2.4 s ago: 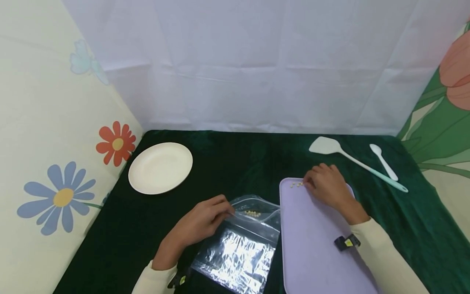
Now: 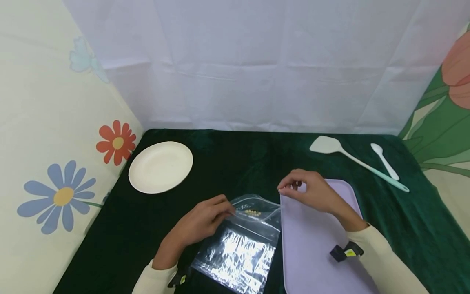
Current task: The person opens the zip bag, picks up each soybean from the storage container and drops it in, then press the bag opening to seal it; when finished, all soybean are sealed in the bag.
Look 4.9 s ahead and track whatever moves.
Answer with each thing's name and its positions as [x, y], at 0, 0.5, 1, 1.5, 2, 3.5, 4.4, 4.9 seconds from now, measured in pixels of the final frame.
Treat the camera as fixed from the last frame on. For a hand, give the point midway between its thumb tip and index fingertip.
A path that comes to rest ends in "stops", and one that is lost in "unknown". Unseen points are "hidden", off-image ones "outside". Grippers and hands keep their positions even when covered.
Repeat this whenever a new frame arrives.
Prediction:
soybean: hidden hidden hidden hidden hidden hidden [299, 183] [288, 184]
right hand: [265, 190] [256, 199] [283, 177] [284, 181] [290, 181] [259, 198] [283, 182] [274, 185]

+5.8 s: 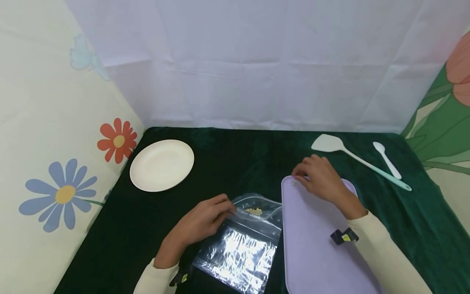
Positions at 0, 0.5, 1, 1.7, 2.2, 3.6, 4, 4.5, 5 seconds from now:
left hand: [218, 215] [218, 215] [218, 215] [218, 215] [218, 215] [221, 199] [213, 196] [213, 192] [215, 195]
right hand: [277, 176] [280, 180] [260, 189] [276, 179] [276, 182] [261, 204] [261, 195] [260, 192] [225, 194]

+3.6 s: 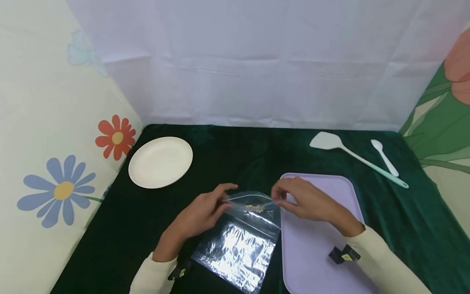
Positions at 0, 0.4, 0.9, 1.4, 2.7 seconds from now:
left hand: [219, 196] [211, 193] stops
right hand: [259, 201] [259, 192] [258, 189] [223, 191] [267, 194]

